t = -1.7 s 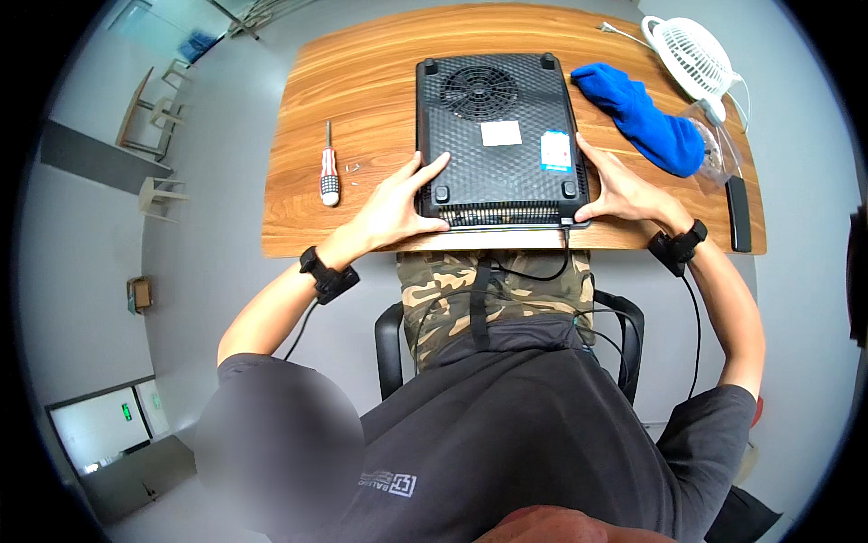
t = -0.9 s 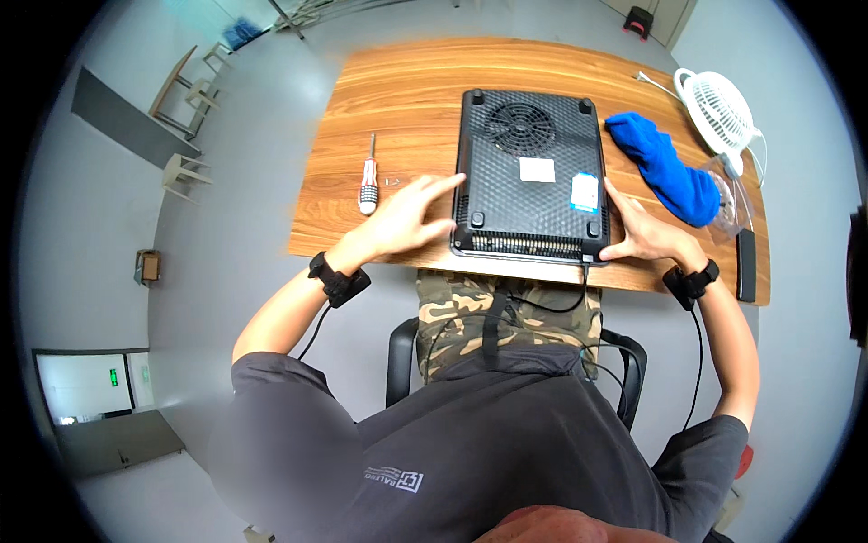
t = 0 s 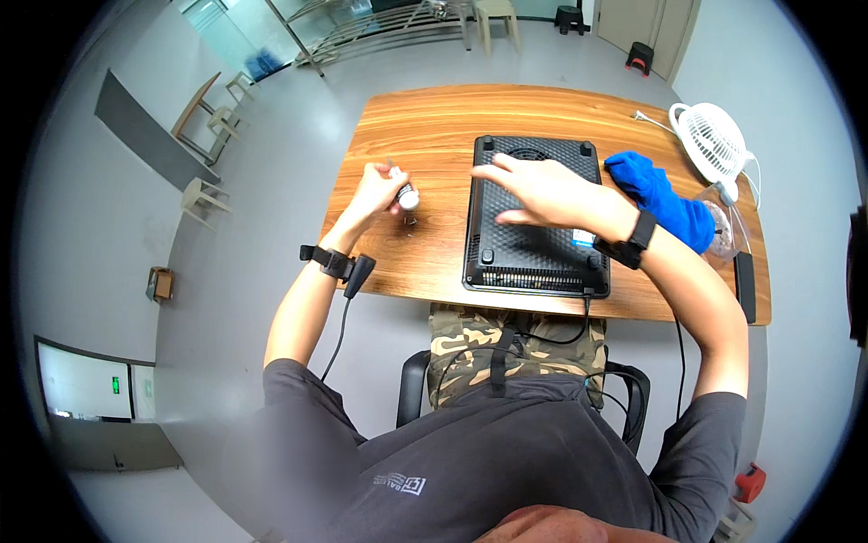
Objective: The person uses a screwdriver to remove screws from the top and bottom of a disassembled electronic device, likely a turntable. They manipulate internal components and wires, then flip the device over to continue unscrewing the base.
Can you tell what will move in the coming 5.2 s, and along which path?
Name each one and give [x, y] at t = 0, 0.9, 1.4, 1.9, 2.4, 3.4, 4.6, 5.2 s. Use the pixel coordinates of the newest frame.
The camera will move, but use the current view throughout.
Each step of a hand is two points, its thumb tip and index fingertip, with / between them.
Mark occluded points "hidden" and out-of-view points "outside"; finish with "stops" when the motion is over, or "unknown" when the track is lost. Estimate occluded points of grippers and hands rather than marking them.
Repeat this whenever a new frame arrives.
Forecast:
red and white screwdriver: [404, 191] [487, 142] [509, 149] [499, 170] [505, 180] [496, 188] [462, 236] [450, 244]
left hand: [409, 176]/[398, 175] [406, 218]/[398, 212] [402, 217]/[398, 216] [463, 228]/[464, 216] [472, 224]/[469, 212] [474, 231]/[475, 213] [471, 293]/[470, 255] [471, 289]/[460, 269]
right hand: [502, 219]/[477, 170] [481, 144]/[499, 138] [505, 138]/[523, 148] [501, 152]/[520, 163] [505, 162]/[524, 169] [488, 168]/[509, 171] [453, 236]/[473, 222] [439, 251]/[456, 230]

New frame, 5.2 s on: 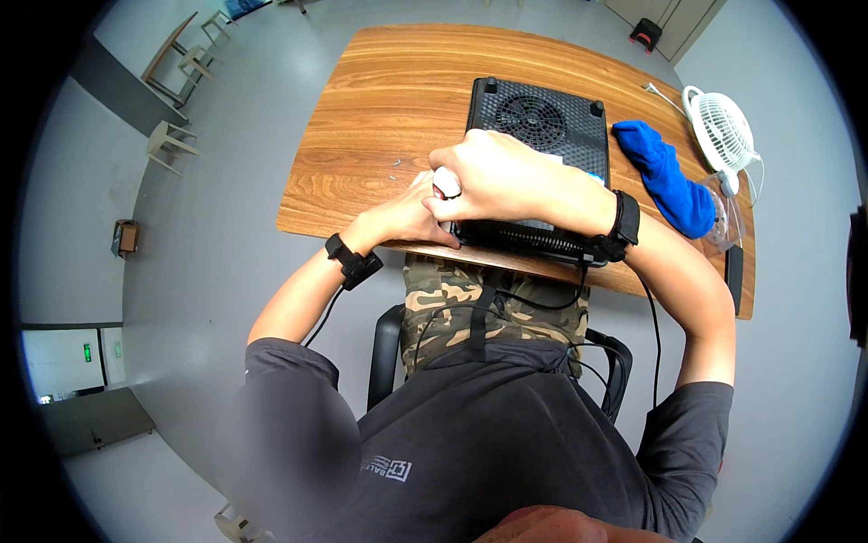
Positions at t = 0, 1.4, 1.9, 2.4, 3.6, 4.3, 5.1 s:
left hand: [457, 244]/[446, 220] [454, 249]/[463, 214] [454, 252]/[458, 213] [454, 249]/[454, 216] [454, 250]/[461, 214] [455, 245]/[461, 208] [451, 253]/[452, 220]
right hand: [433, 201]/[452, 177] [451, 207]/[452, 177] [436, 196]/[459, 186] [433, 198]/[450, 180] [442, 203]/[463, 187] [437, 205]/[439, 177] [447, 205]/[448, 183]

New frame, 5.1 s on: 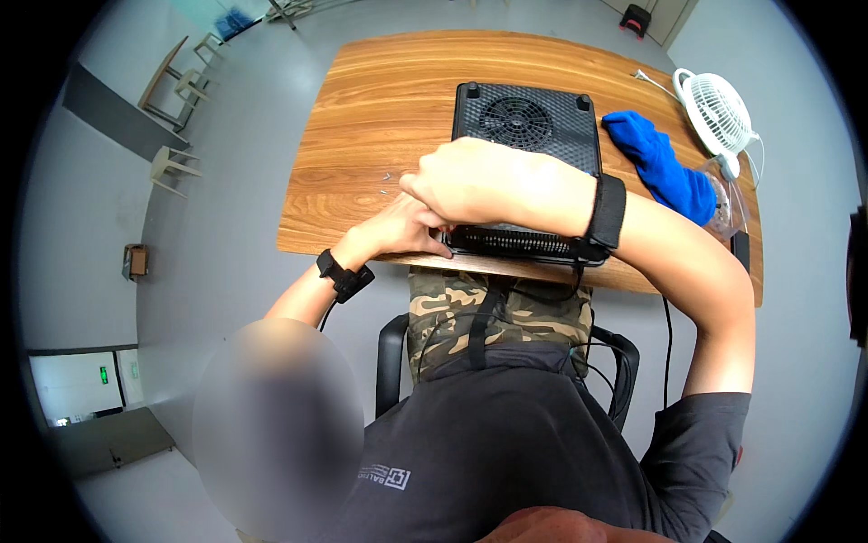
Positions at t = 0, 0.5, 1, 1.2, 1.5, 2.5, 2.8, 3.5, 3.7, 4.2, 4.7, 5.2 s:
red and white screwdriver: hidden hidden hidden hidden hidden hidden hidden hidden hidden hidden [436, 209] [463, 158]
small silver screw: [384, 191] [384, 191] [384, 191] [384, 191] [384, 191] [384, 191] [384, 191] hidden hidden hidden [407, 180] hidden
left hand: [447, 261]/[447, 228] [445, 263]/[445, 229] [449, 254]/[450, 221] [449, 259]/[455, 218] [451, 258]/[457, 218] [447, 259]/[456, 213] [451, 258]/[458, 212] [415, 210]/[420, 176] [378, 198]/[380, 186] [383, 193]/[381, 189] [407, 187]/[402, 180] [434, 199]/[430, 192]
right hand: [433, 216]/[433, 195] [436, 217]/[430, 200] [435, 221]/[445, 210] [419, 211]/[427, 196] [432, 226]/[439, 209] [432, 229]/[440, 201] [442, 234]/[439, 201] [437, 228]/[459, 207] [432, 231]/[459, 205] [432, 228]/[459, 205] [433, 225]/[461, 199] [459, 162]/[488, 132]

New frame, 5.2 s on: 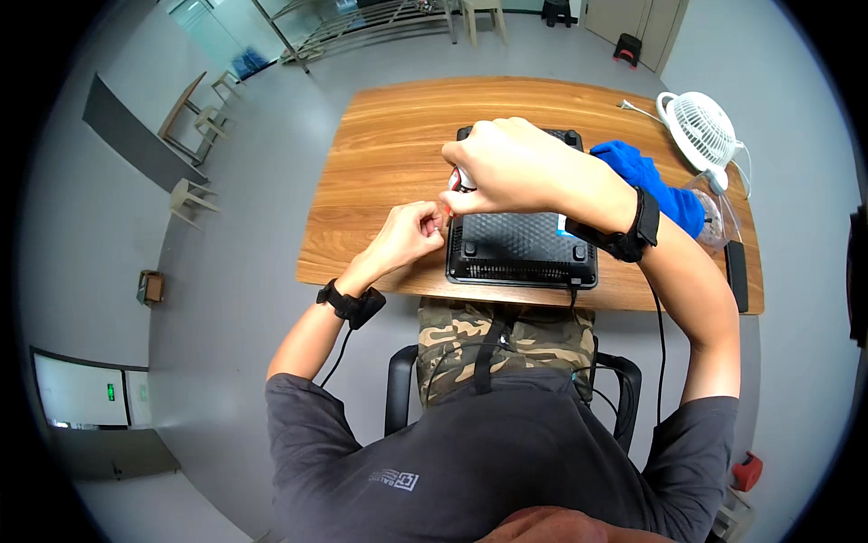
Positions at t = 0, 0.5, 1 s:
red and white screwdriver: [454, 194] [475, 193] [481, 196]
left hand: [437, 234]/[432, 229] [456, 233]/[450, 224] [463, 233]/[459, 225]
right hand: [450, 197]/[475, 170] [477, 191]/[503, 170] [486, 188]/[507, 171]

